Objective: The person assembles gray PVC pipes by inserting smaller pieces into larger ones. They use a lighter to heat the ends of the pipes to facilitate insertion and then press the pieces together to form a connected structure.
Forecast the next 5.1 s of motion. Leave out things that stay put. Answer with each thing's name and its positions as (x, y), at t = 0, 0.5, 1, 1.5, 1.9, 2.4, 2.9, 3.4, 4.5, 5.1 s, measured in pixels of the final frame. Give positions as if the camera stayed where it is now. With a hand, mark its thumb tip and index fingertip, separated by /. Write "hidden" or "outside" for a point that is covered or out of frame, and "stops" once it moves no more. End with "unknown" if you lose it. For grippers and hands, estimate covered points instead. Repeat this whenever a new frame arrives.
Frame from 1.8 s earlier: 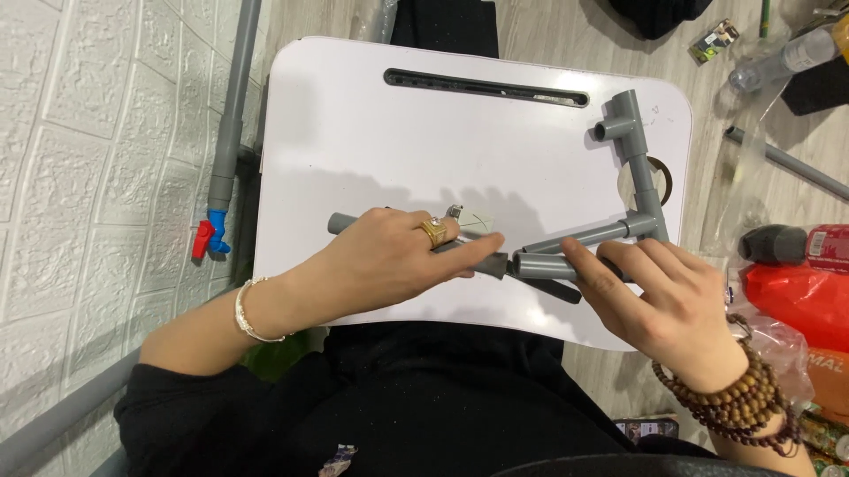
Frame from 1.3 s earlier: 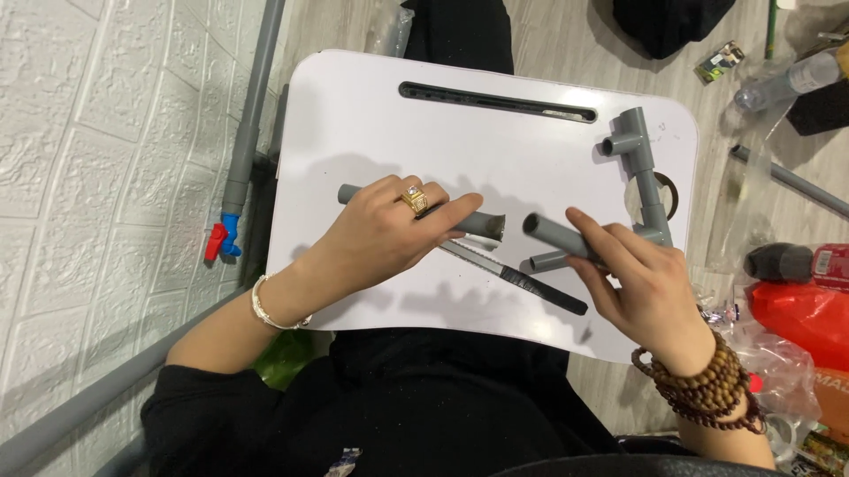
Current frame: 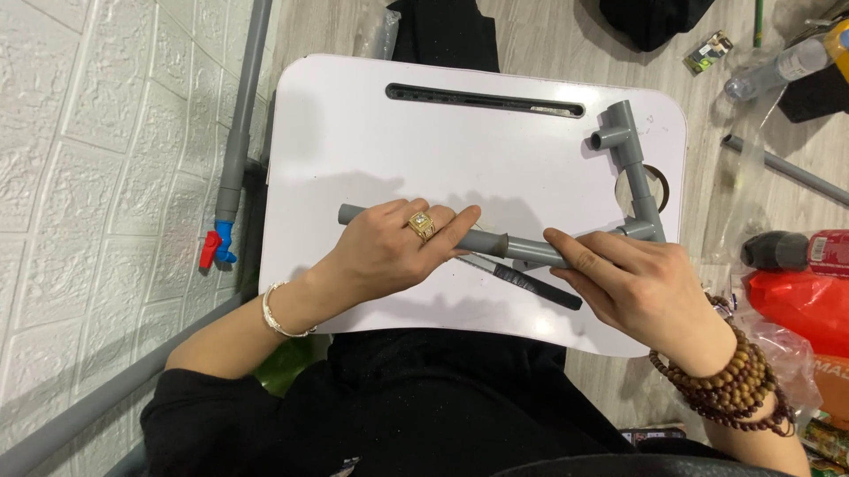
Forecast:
gray PVC pipe with scorched flared end: (423, 229) (424, 231) (421, 237) (422, 241) (425, 243) (432, 236) (437, 253) (430, 256) (436, 234) (424, 203)
short plain gray PVC pipe: (584, 261) (585, 263) (582, 268) (582, 266) (583, 270) (590, 271) (593, 313) (592, 309) (597, 255) (576, 190)
left hand: (464, 240)/(472, 207) (467, 240)/(472, 215) (464, 254)/(458, 223) (469, 258)/(460, 229) (471, 265)/(468, 229) (481, 262)/(447, 210) (472, 260)/(452, 230) (446, 235)/(439, 234) (478, 258)/(447, 233) (459, 217)/(438, 202)
right hand: (563, 265)/(551, 233) (563, 271)/(549, 236) (559, 269)/(545, 237) (559, 267)/(543, 232) (552, 276)/(541, 241) (564, 277)/(554, 241) (560, 325)/(530, 288) (557, 314)/(540, 259) (568, 269)/(568, 204) (576, 204)/(600, 151)

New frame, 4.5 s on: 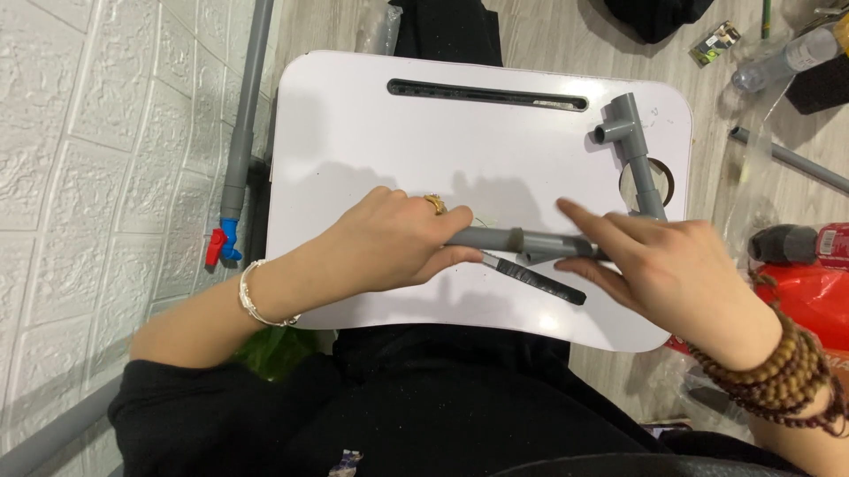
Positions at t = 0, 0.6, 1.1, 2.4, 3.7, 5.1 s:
gray PVC pipe with scorched flared end: (435, 232) (422, 201) (423, 214) (423, 199) (456, 161) (433, 169)
short plain gray PVC pipe: (597, 248) (575, 185) (583, 226) (587, 216) (614, 71) (606, 170)
left hand: (478, 254)/(447, 230) (458, 214)/(436, 200) (458, 228)/(441, 201) (470, 213)/(437, 195) (477, 137)/(475, 169) (481, 182)/(460, 160)
right hand: (568, 263)/(567, 197) (575, 197)/(597, 143) (551, 228)/(547, 200) (559, 223)/(558, 188) (629, 128)/(592, 82) (626, 160)/(580, 145)

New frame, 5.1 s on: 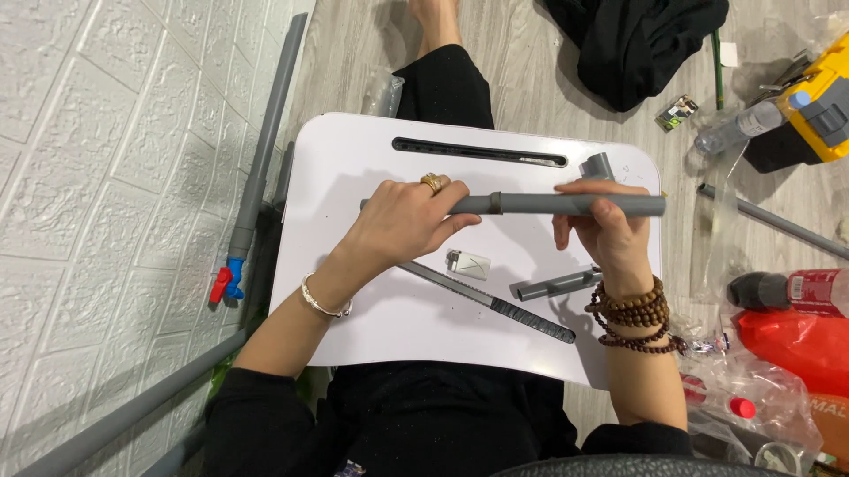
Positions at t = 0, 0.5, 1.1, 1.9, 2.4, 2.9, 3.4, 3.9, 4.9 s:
gray PVC pipe with scorched flared end: (431, 205) (416, 183) (428, 190) (441, 198) (442, 193) (441, 194) (434, 185) (458, 200) (469, 210)
short plain gray PVC pipe: (582, 205) (552, 188) (555, 204) (537, 209) (519, 231) stops
white lighter: (468, 265) (468, 265) (468, 265) (468, 265) (468, 265) (472, 268) (543, 221) (549, 227) (546, 229)
left hand: (475, 217)/(456, 198) (450, 193)/(442, 173) (443, 207)/(437, 182) (454, 222)/(467, 198) (452, 212)/(464, 192) (455, 204)/(464, 184) (449, 195)/(458, 165) (469, 206)/(476, 174) (480, 217)/(489, 180)
right hand: (603, 199)/(562, 186) (540, 204)/(564, 157) (530, 203)/(540, 184) (531, 221)/(538, 204) (508, 233)/(511, 204) (460, 277)/(463, 258) (541, 211)/(524, 199) (545, 210)/(537, 202) (559, 209)/(553, 205)

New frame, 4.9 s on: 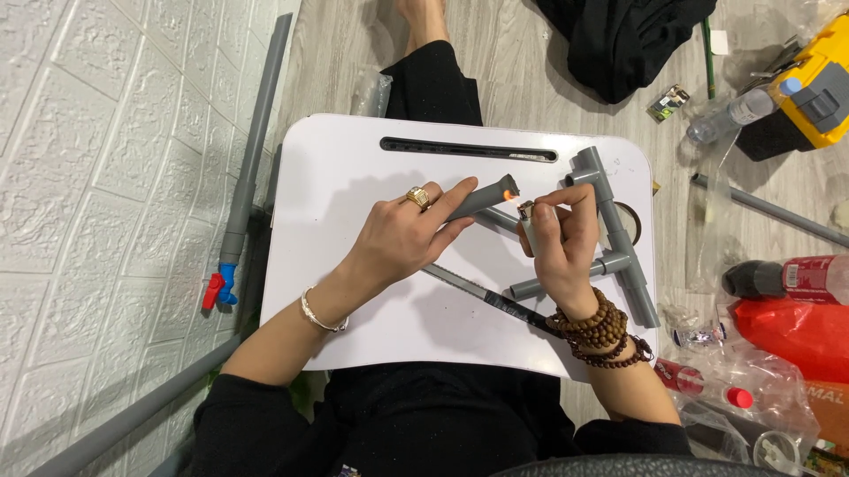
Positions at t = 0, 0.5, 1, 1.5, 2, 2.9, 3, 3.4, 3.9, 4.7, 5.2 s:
gray PVC pipe with scorched flared end: (458, 208) (458, 208) (458, 208) (461, 207) (463, 207) (460, 205) (460, 203) (458, 200) (455, 194) (433, 179) (427, 182)
short plain gray PVC pipe: (511, 225) (511, 225) (511, 225) (511, 225) (511, 225) (511, 225) (511, 225) (511, 225) (511, 225) (499, 234) (549, 201)
white lighter: (535, 227) (533, 225) (536, 225) (539, 224) (540, 226) (534, 223) (535, 224) (531, 219) (531, 215) (525, 213) (521, 211)
left hand: (469, 215)/(477, 178) (468, 216)/(474, 179) (468, 217)/(474, 177) (469, 217)/(475, 175) (471, 215)/(476, 182) (471, 214)/(469, 181) (471, 211)/(468, 180) (470, 208)/(466, 180) (469, 202)/(463, 172) (443, 188)/(455, 160) (441, 191)/(454, 155)
right hand: (549, 205)/(543, 201) (550, 203)/(542, 199) (551, 203)/(543, 198) (553, 203)/(543, 200) (552, 205)/(542, 202) (540, 200)/(533, 200) (543, 201)/(533, 201) (538, 195)/(531, 197) (544, 191)/(538, 186) (495, 244)/(497, 222) (537, 209)/(536, 184)

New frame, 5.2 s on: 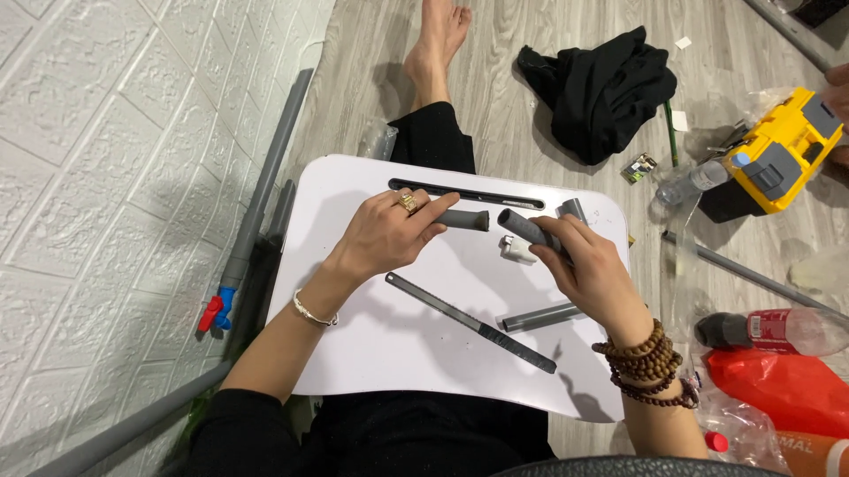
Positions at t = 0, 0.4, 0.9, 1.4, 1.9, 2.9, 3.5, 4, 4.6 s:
gray PVC pipe with scorched flared end: (431, 215) (436, 217) (433, 222) (434, 229) (435, 236) (436, 255) (429, 282) (426, 290) (416, 286)
short plain gray PVC pipe: (541, 236) (544, 242) (548, 247) (553, 251) (554, 254) (564, 277) (560, 306) (559, 318) (548, 313)
left hand: (443, 223)/(456, 192) (454, 225)/(463, 196) (458, 232)/(458, 205) (461, 240)/(460, 214) (466, 244)/(462, 220) (469, 266)/(451, 249) (459, 298)/(439, 275) (467, 309)/(435, 290) (462, 306)/(429, 282)
right hand: (530, 243)/(529, 220) (526, 245)/(524, 224) (537, 245)/(524, 224) (540, 250)/(529, 228) (544, 255)/(534, 232) (544, 277)/(538, 248) (537, 322)/(524, 277) (535, 334)/(523, 285) (520, 329)/(510, 282)

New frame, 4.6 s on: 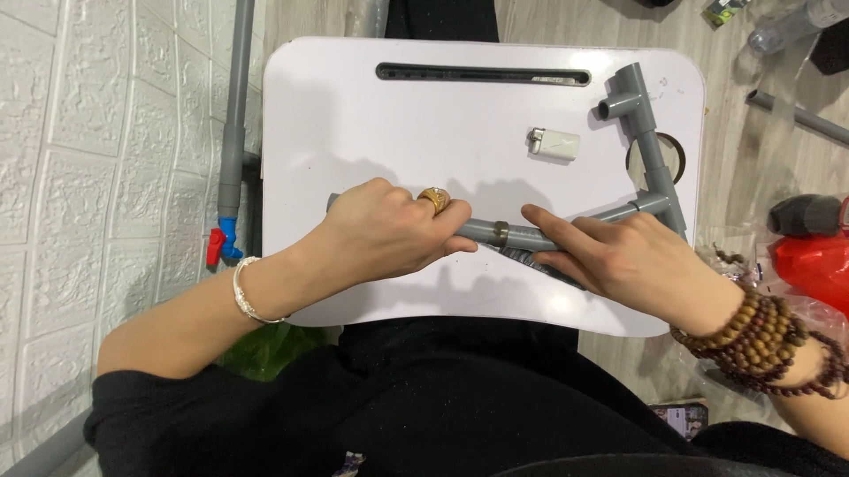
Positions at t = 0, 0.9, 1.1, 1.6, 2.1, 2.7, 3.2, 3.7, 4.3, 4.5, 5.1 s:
gray PVC pipe with scorched flared end: (418, 219) (451, 70) (489, 65) (514, 81) (546, 83) (545, 89) (550, 89) (555, 74) (534, 72) (535, 77) (528, 74)
short plain gray PVC pipe: (578, 244) (479, 157) (482, 157) (491, 159) (481, 160) (480, 164) (481, 165) (484, 161) (494, 161) (496, 164) (487, 160)
white lighter: (554, 144) (554, 144) (554, 144) (554, 144) (554, 144) (554, 144) (554, 144) (554, 144) (548, 153) (548, 160) (553, 189)
left hand: (473, 239)/(433, 212) (457, 95)/(446, 101) (485, 105)/(472, 91) (511, 113)/(485, 120) (654, 96)/(658, 1) (638, 105)/(588, 100) (641, 100)/(580, 100) (645, 78)/(583, 92) (615, 81)/(559, 89) (614, 84)/(559, 94) (581, 83)/(550, 93)
right hand: (543, 260)/(532, 206) (482, 172)/(479, 159) (486, 171)/(484, 158) (499, 162)/(501, 157) (494, 158)/(497, 148) (483, 170)/(479, 155) (477, 167)/(474, 153) (475, 169)/(474, 164) (543, 183)/(542, 143) (536, 175)/(554, 152) (549, 177)/(529, 162)

